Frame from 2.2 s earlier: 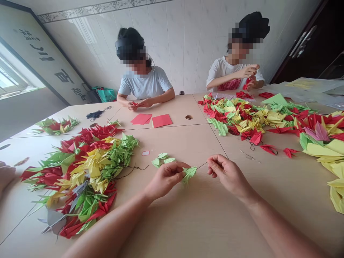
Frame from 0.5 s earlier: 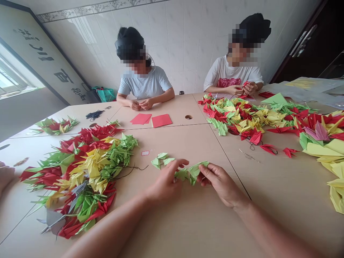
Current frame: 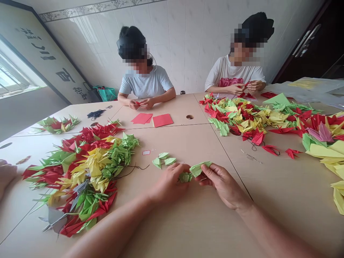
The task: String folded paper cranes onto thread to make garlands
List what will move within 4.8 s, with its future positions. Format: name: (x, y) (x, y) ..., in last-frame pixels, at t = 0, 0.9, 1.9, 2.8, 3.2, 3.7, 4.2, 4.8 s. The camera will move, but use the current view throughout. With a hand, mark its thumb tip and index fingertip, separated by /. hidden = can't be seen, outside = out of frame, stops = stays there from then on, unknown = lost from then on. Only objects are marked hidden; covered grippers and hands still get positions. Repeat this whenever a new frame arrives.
green paper crane garland on thread: (197, 170) (198, 168) (199, 167) (195, 173) (195, 175) (193, 173) (190, 172) (191, 172)
left hand: (187, 183)/(192, 171) (180, 184)/(190, 173) (188, 173)/(186, 171) (190, 180)/(187, 176) (192, 180)/(187, 176) (191, 175)/(188, 170) (189, 172)/(192, 168) (188, 173)/(193, 168)
right hand: (202, 165)/(195, 171) (204, 164)/(201, 174) (204, 164)/(200, 171) (198, 171)/(200, 178) (196, 173)/(204, 180) (195, 173)/(198, 180) (199, 168)/(199, 177) (202, 165)/(202, 175)

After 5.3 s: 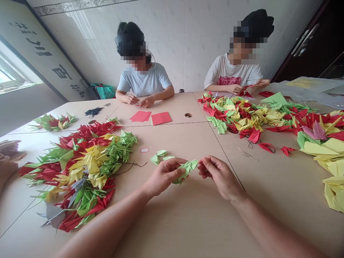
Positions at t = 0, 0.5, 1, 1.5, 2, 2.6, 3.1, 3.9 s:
green paper crane garland on thread: (188, 168) (195, 168) (197, 165) (200, 163) (194, 173) (195, 170) (197, 167) (198, 165)
left hand: (186, 169)/(190, 164) (192, 176)/(190, 163) (188, 181)/(190, 168) (187, 180)/(187, 169) (189, 183)/(191, 169) (193, 184)/(191, 163) (187, 171)/(190, 164) (189, 177)/(183, 174)
right hand: (204, 158)/(199, 165) (191, 168)/(192, 175) (199, 160)/(197, 164) (203, 158)/(201, 160) (196, 168)/(191, 169) (197, 165)/(192, 166) (198, 164)/(194, 166) (199, 161)/(198, 165)

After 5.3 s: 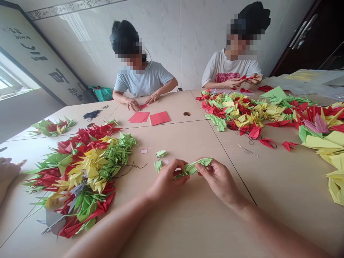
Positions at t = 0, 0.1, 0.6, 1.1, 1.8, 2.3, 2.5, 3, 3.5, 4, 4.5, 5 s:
green paper crane garland on thread: (197, 166) (196, 166) (196, 167) (194, 167) (198, 162) (201, 159) (202, 159) (204, 157) (203, 158) (201, 161) (200, 163) (198, 166)
left hand: (188, 177)/(183, 173) (189, 178)/(183, 174) (188, 172)/(184, 171) (186, 170)/(179, 168) (186, 172)/(187, 164) (179, 174)/(184, 162) (182, 170)/(182, 160) (183, 168)/(178, 158) (187, 173)/(182, 164) (187, 173)/(186, 171) (187, 176)/(185, 175) (188, 176)/(184, 173)
right hand: (196, 163)/(196, 167) (194, 165)/(194, 167) (194, 165)/(194, 168) (193, 166)/(193, 170) (198, 161)/(193, 162) (202, 157)/(199, 158) (203, 157)/(200, 158) (204, 156)/(201, 157) (202, 158)/(200, 160) (202, 159)/(200, 162) (200, 162)/(200, 165) (195, 167)/(197, 170)

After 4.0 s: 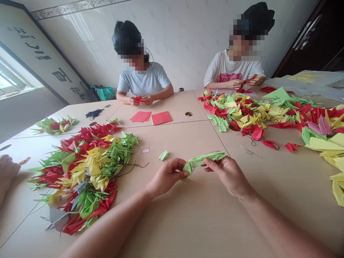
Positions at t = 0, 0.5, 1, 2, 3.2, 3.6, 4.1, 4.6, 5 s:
green paper crane garland on thread: (203, 161) (202, 163) (200, 166) (201, 165) (210, 156) stops
left hand: (189, 173)/(188, 170) (189, 175)/(187, 175) (190, 175)/(186, 173) (188, 183)/(192, 163) (180, 172)/(186, 165) (182, 174)/(189, 164) (184, 172)/(187, 166) (188, 173)/(185, 166) (181, 164)/(180, 161)
right hand: (204, 159)/(203, 162) (202, 162)/(202, 165) (198, 167)/(199, 170) (199, 164)/(200, 169) (208, 155)/(209, 159) (208, 156)/(209, 161) (210, 155)/(209, 159) (211, 154)/(210, 156) (209, 158)/(209, 162)

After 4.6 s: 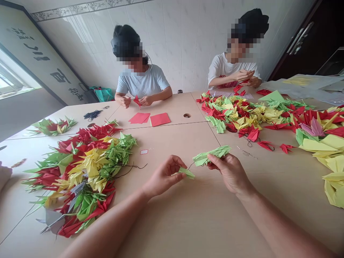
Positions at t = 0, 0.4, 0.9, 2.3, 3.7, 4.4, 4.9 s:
green paper crane garland on thread: (209, 156) (209, 159) (205, 165) (199, 165) (205, 159) (211, 154) (212, 154)
left hand: (186, 174)/(183, 167) (179, 164)/(178, 162) (180, 163)/(180, 164) (188, 173)/(190, 170) (190, 189)/(190, 176) (185, 170)/(187, 166) (184, 173)/(184, 158)
right hand: (208, 154)/(207, 157) (206, 159)/(206, 163) (205, 166)/(205, 170) (197, 165)/(200, 173) (201, 160)/(203, 162) (207, 156)/(208, 156) (207, 156)/(208, 156)

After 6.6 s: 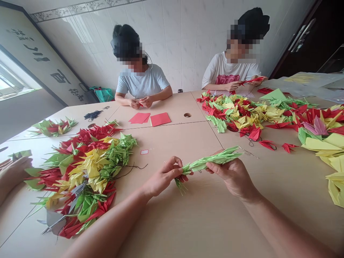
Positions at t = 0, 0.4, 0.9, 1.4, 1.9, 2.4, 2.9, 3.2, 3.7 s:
green paper crane garland on thread: (210, 161) (204, 165) (202, 166) (202, 166) (203, 166) (210, 159) (214, 156) stops
left hand: (183, 168)/(182, 169) (184, 169)/(185, 172) (190, 176)/(187, 177) (191, 177)/(187, 179) (193, 179)/(187, 180) (189, 186)/(192, 173) (186, 171)/(187, 168) (188, 179)/(188, 166) (183, 166)/(188, 166)
right hand: (207, 163)/(209, 165) (200, 168)/(201, 173) (197, 170)/(196, 172) (195, 172)/(200, 172) (193, 175)/(200, 174) (202, 163)/(207, 165) (207, 159)/(211, 160) stops

